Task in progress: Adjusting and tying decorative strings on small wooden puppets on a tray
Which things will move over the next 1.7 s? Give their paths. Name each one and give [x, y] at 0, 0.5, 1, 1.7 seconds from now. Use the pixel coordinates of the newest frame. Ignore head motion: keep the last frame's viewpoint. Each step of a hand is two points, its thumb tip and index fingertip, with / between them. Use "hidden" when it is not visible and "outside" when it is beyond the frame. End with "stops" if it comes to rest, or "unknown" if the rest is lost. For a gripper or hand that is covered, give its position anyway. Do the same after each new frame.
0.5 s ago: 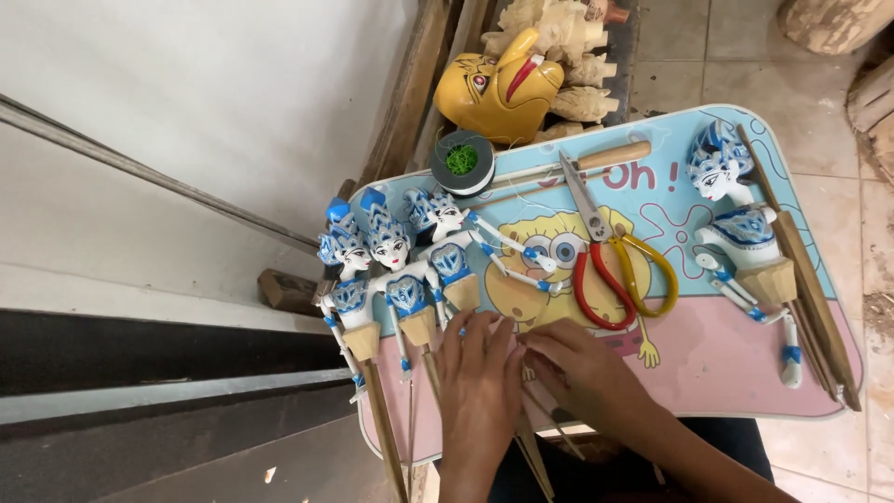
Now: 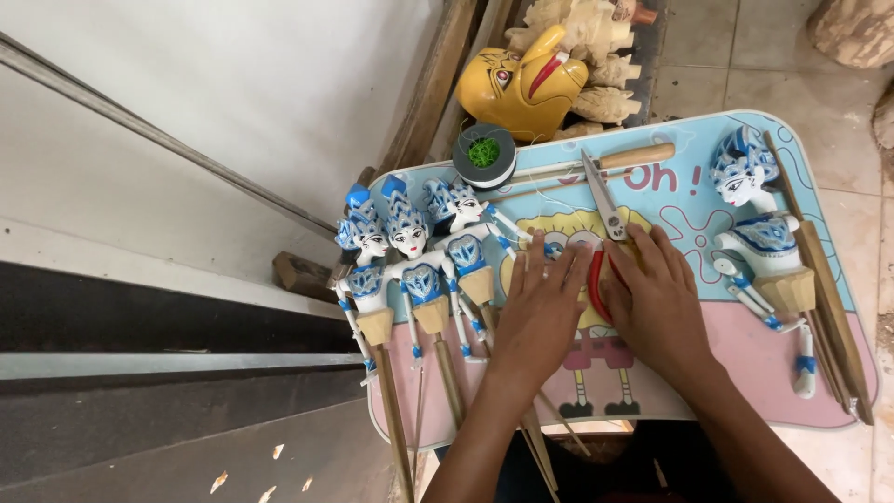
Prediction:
left hand: [580, 298]/[591, 248] [531, 329]/[547, 307] [538, 319]/[539, 297] [527, 288]/[537, 262]
right hand: [606, 279]/[607, 245] [521, 249]/[514, 237] [541, 263]/[531, 254] [579, 206]/[585, 202]

